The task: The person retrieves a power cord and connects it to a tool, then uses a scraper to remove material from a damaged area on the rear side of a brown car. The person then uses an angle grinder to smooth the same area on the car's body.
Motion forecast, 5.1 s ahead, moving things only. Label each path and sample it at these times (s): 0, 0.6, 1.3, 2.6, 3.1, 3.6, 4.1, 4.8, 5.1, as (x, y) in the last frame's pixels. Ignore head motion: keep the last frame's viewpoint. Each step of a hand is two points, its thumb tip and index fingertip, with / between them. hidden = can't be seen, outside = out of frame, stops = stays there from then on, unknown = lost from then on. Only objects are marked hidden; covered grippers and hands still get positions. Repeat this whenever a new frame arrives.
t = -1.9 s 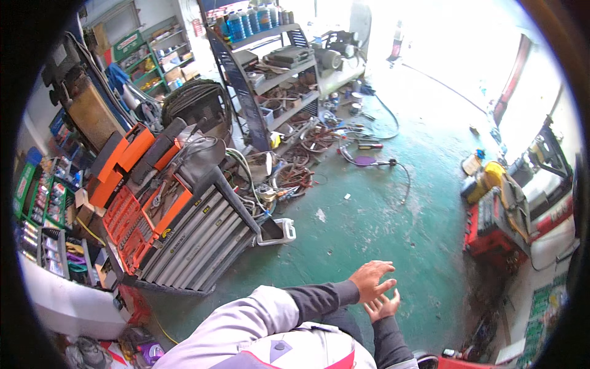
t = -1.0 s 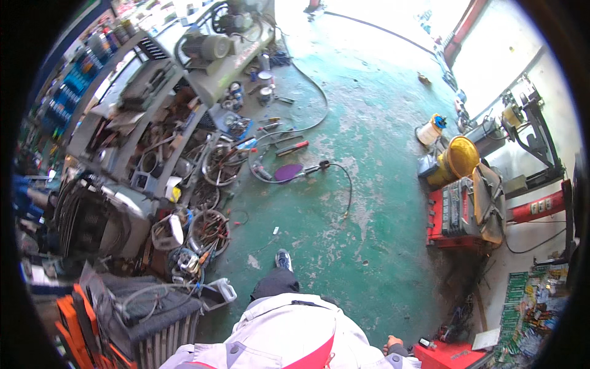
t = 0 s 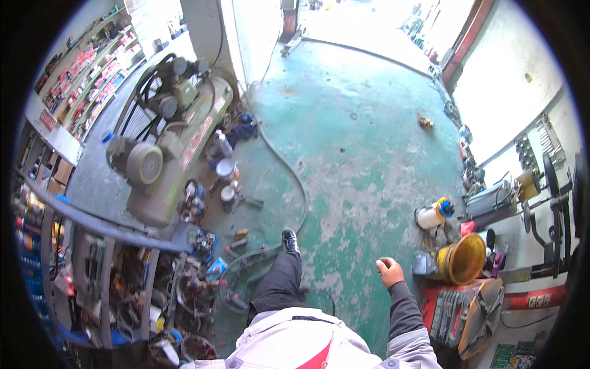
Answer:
left hand: (214, 354)/(209, 356) (289, 79)/(286, 80) (261, 128)/(254, 135) (301, 48)/(296, 52) (304, 22)/(301, 24) (308, 21)/(306, 23) (304, 9)/(303, 11) (288, 6)/(288, 8) (285, 8)/(286, 10)
right hand: (378, 261)/(379, 261) (379, 240)/(379, 249) (362, 74)/(364, 78) (355, 35)/(355, 37) (355, 47)/(358, 50) (344, 14)/(345, 16) (340, 18)/(343, 20) (314, 4)/(315, 4) (291, 6)/(292, 7)

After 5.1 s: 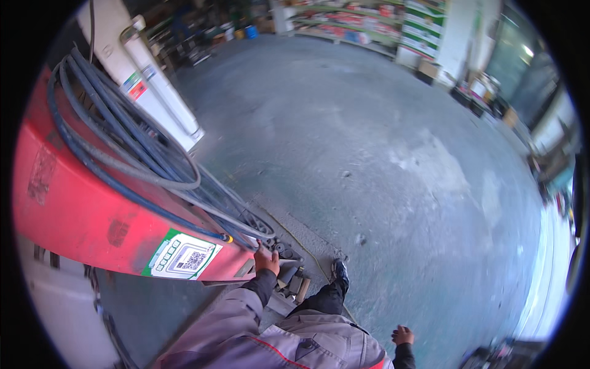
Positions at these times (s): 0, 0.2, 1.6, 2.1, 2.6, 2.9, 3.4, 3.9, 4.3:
blue-grey air hose: (152, 157) (152, 157) (132, 93) (279, 105) (425, 304) (397, 362) (403, 257) (474, 278) (532, 250)
right hand: (400, 326)/(397, 327) (394, 286)/(394, 289) (382, 204)/(380, 203) (359, 161)/(359, 166) (291, 193)/(296, 190) (185, 260)/(179, 264) (106, 34)/(101, 37) (299, 240)/(300, 253) (419, 325)/(413, 334)

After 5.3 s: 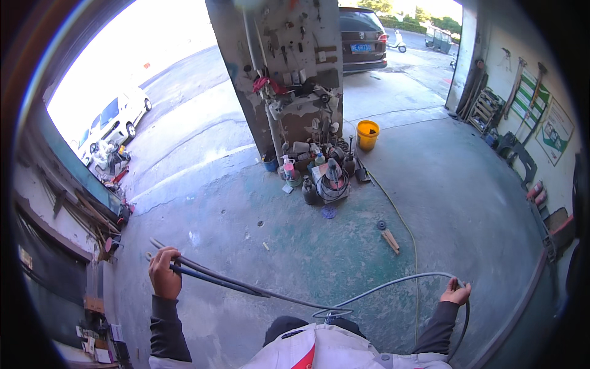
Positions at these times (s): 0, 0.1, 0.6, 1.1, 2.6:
blue-grey air hose: (286, 298) (286, 279) (273, 187) (279, 173) (228, 179)
left hand: (174, 260)/(175, 256) (180, 243)/(181, 238) (199, 156)/(201, 151) (231, 117)/(234, 112) (179, 135)/(178, 134)
right hand: (470, 284)/(464, 281) (470, 271)/(463, 270) (453, 264)/(447, 264) (429, 297)/(425, 297) (241, 248)/(240, 256)

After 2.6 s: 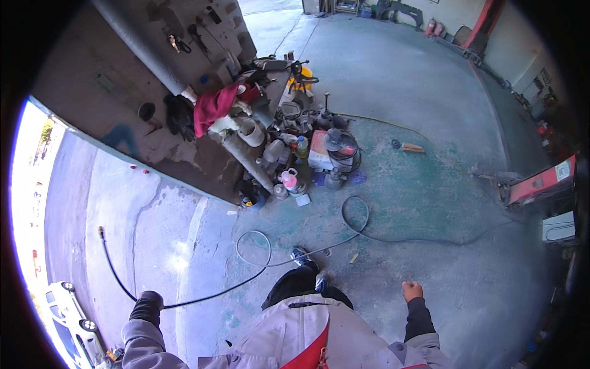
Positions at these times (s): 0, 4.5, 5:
blue-grey air hose: (267, 266) hidden (75, 239)
orange air blow gun: hidden (178, 281) (109, 223)
right hand: (402, 282)/(404, 286) (174, 279)/(175, 281) (108, 227)/(112, 230)

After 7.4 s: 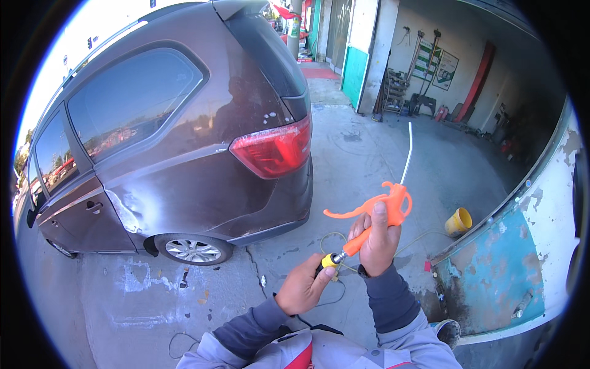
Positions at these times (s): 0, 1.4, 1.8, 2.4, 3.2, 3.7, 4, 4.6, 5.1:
blue-grey air hose: (304, 321) (376, 217) (382, 226) (352, 238) (228, 242) (202, 195) (229, 186) (256, 256) (221, 258)
orange air blow gun: (389, 208) (349, 151) (348, 167) (291, 187) (136, 198) (116, 63) (140, 65) (182, 222) (150, 224)
left hand: (333, 270)/(331, 261) (243, 298)/(253, 305) (267, 341)/(264, 348) (256, 329)/(256, 336) (265, 368)/outside outside (244, 363)/(251, 365) outside outside
right hand: (382, 201)/(367, 208) (344, 153)/(347, 163) (344, 171)/(350, 180) (287, 190)/(292, 184) (136, 203)/(143, 193) (109, 75)/(125, 69) (134, 77)/(148, 77) (182, 223)/(187, 216) (149, 225)/(154, 219)

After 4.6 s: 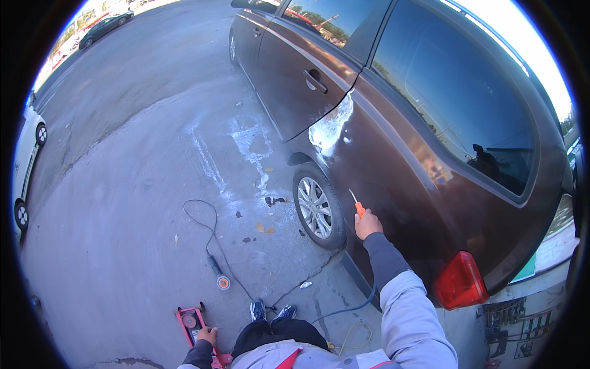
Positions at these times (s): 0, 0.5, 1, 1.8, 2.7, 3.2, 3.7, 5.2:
blue-grey air hose: (355, 307) (334, 264) (346, 245) (358, 254) (334, 364) outside outside (342, 247)
orange air blow gun: (360, 209) (335, 164) (345, 142) (337, 110) (361, 352) outside (336, 355) (360, 140)
left hand: (216, 329)/(213, 332) outside (231, 359)/(232, 362) (220, 336)/(218, 340) (225, 303)/(217, 301) (233, 307)/(224, 302) (224, 330)/(215, 325) (278, 107)/(280, 115)
right hand: (359, 211)/(368, 212) (335, 165)/(343, 167) (344, 147)/(352, 147) (333, 121)/(344, 121) (355, 351)/(357, 352) outside (330, 355)/(327, 360) (353, 143)/(357, 151)

